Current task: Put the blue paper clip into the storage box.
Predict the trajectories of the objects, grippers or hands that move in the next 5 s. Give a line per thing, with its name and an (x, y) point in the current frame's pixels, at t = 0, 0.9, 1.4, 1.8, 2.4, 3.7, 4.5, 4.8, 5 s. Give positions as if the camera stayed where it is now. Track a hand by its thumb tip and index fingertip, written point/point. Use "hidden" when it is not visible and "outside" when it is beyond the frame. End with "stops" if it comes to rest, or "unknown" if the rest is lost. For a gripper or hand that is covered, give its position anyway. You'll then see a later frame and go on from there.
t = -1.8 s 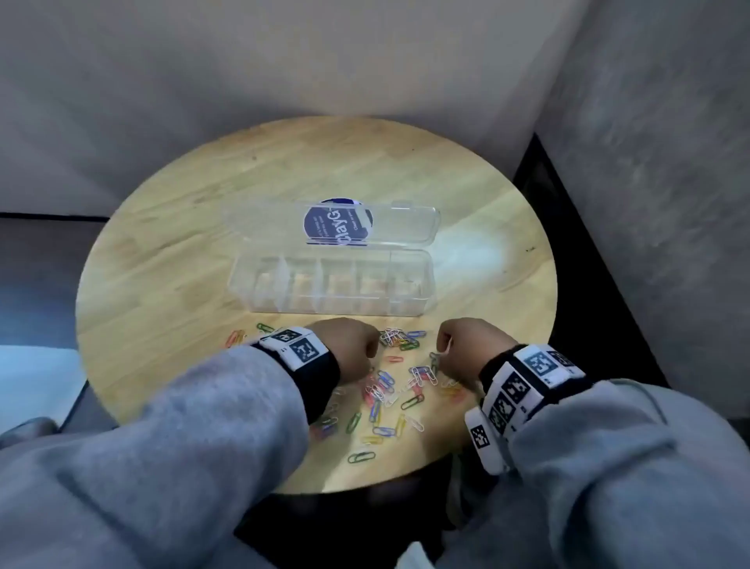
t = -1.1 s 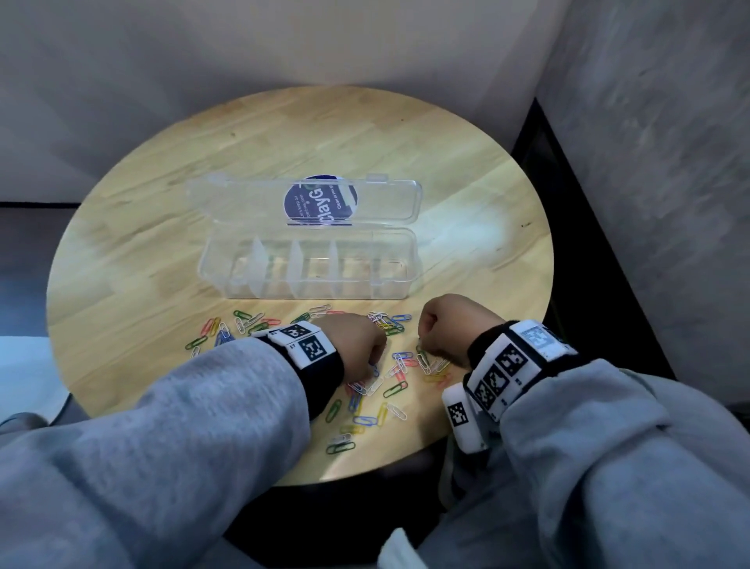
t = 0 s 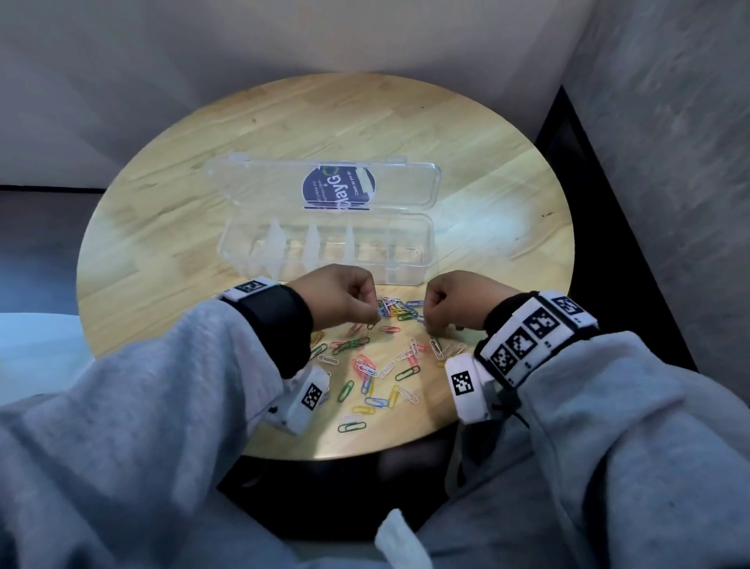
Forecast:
bunch of blue paper clips: hidden hidden hidden hidden (299, 333) (371, 241) hidden hidden hidden
left hand: (379, 320)/(371, 311) (376, 331)/(364, 337) (368, 380)/(355, 367) (355, 378)/(353, 375) (321, 327)/(328, 320) (383, 218)/(392, 224) (380, 307)/(389, 306) (384, 376)/(383, 355) (381, 376)/(385, 365)
right hand: (434, 322)/(431, 322) (418, 304)/(407, 299) (436, 324)/(431, 327) (417, 331)/(403, 329) (376, 387)/(374, 379) (429, 232)/(419, 226) (422, 269)/(426, 275) (420, 336)/(420, 331) (410, 348)/(410, 333)

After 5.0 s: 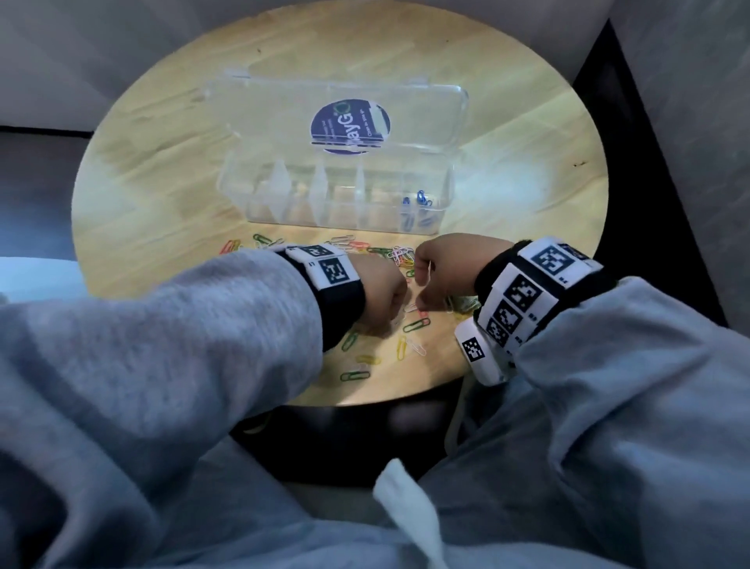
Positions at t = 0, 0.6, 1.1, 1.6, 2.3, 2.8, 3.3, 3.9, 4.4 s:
bunch of white paper clips: hidden hidden (437, 270) (457, 249) hidden hidden hidden (461, 264) hidden
left hand: (388, 327)/(393, 316) (394, 311)/(388, 304) (397, 268)/(402, 258) (396, 293)/(400, 285) (406, 322)/(408, 314) (411, 302)/(407, 288) (398, 255)/(410, 258) (425, 298)/(423, 291) (404, 300)/(409, 300)
right hand: (421, 299)/(421, 284) (429, 287)/(422, 282) (436, 263)/(429, 266) (450, 235)/(438, 243) (444, 295)/(450, 287) (432, 301)/(450, 292) (428, 293)/(442, 284) (466, 263)/(467, 263) (483, 278)/(480, 282)

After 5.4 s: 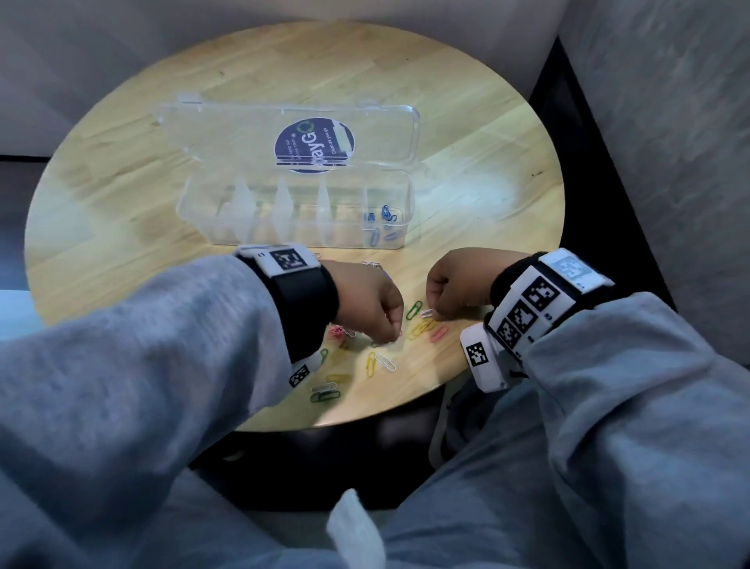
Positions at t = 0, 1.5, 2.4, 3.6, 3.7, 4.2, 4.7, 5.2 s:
bunch of white paper clips: hidden hidden hidden hidden hidden (376, 273) (386, 273) (390, 282)
left hand: (389, 339)/(396, 339) (348, 327)/(343, 329) (322, 383)/(317, 370) (292, 272)/(307, 272) (298, 280)/(306, 281) (297, 347)/(303, 314) (308, 331)/(306, 321) (308, 328)/(307, 318)
right hand: (442, 311)/(436, 312) (376, 284)/(400, 279) (358, 320)/(348, 318) (376, 314)/(368, 317) (371, 308)/(369, 308) (377, 290)/(366, 284) (391, 273)/(379, 283) (350, 276)/(370, 275)

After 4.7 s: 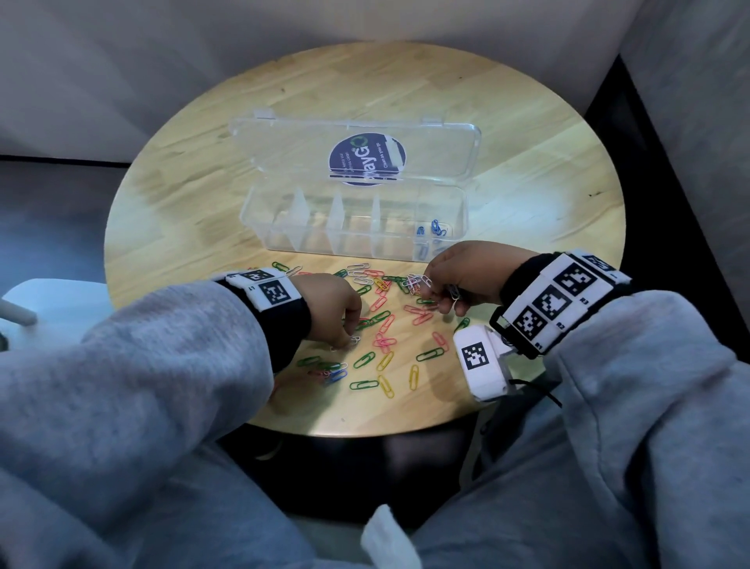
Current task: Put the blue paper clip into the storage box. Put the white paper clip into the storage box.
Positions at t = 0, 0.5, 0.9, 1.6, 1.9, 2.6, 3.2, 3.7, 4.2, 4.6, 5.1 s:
bunch of white paper clips: hidden hidden hidden hidden (286, 262) (291, 261) (309, 258) (322, 228) (379, 198) hidden hidden
bunch of white paper clips: (436, 287) (441, 297) (418, 303) (379, 313) (375, 314) (366, 318) (383, 291) (416, 215) hidden hidden hidden
left hand: (354, 339)/(352, 329) (354, 336)/(353, 327) (348, 326)/(345, 319) (340, 298)/(327, 301) (295, 254)/(284, 256) (303, 250)/(319, 249) (313, 218)/(336, 237) (310, 172)/(346, 208) (375, 130)/(404, 173) (373, 234)/(389, 225) (367, 324)/(382, 308)
right hand: (441, 288)/(429, 298) (400, 288)/(421, 288) (374, 312)/(395, 307) (362, 348)/(356, 343) (343, 366)/(340, 352) (367, 346)/(365, 342) (390, 303)/(373, 300) (418, 179)/(397, 198) (428, 154)/(397, 187) (418, 193)/(408, 202) (430, 340)/(424, 330)

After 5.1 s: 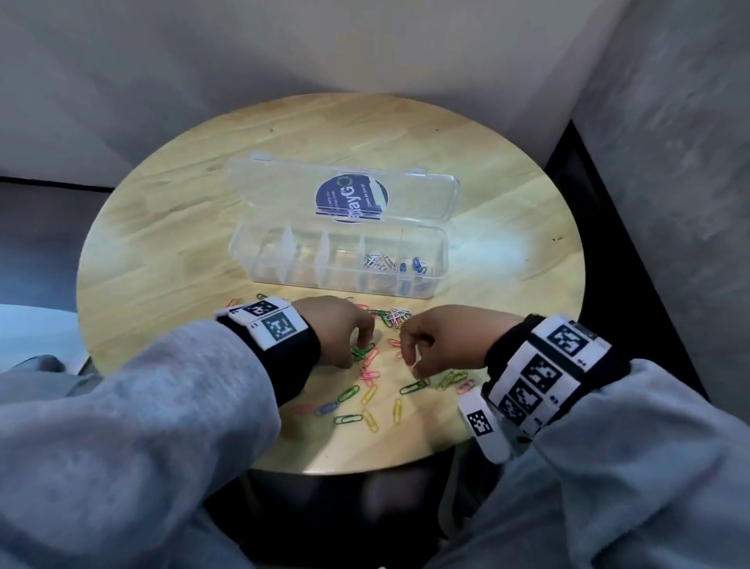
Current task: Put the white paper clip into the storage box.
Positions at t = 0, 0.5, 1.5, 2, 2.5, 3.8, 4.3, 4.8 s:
left hand: (353, 357)/(366, 341) (353, 358)/(357, 351) (342, 335)/(329, 325) (314, 317)/(303, 309) (321, 311)/(318, 309) (354, 359)/(359, 353) (348, 367)/(346, 360) (362, 314)/(354, 302)
right hand: (414, 373)/(409, 363) (405, 393)/(411, 388) (361, 383)/(360, 371) (349, 401)/(342, 391) (362, 387)/(362, 387) (453, 354)/(448, 347) (446, 367)/(446, 365) (444, 334)/(441, 333)

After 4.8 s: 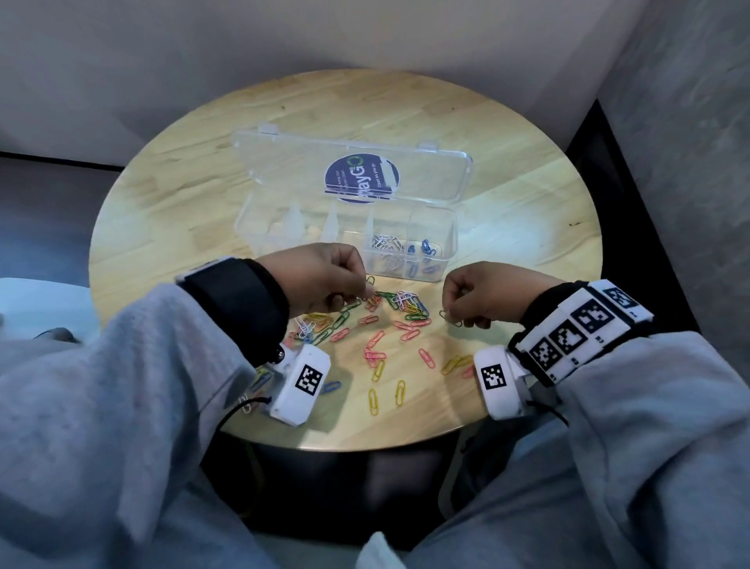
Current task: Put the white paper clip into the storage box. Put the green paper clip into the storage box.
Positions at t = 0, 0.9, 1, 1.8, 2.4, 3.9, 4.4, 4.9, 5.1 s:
bunch of green paper clips: hidden hidden hidden hidden hidden (289, 260) (314, 219) hidden hidden
bunch of green paper clips: (449, 318) hidden hidden hidden hidden (416, 290) (344, 226) hidden hidden
left hand: (367, 295)/(359, 282) (386, 295)/(389, 285) (382, 298)/(392, 281) (386, 313)/(385, 297) (388, 314)/(384, 296) (302, 244)/(306, 239) (334, 174)/(337, 196) (367, 248)/(365, 246) (370, 326)/(367, 300)
right hand: (450, 318)/(447, 316) (428, 325)/(416, 318) (427, 327)/(415, 319) (430, 330)/(427, 326) (431, 335)/(427, 334) (405, 272)/(391, 277) (366, 205)/(362, 191) (418, 260)/(415, 265) (435, 320)/(432, 308)

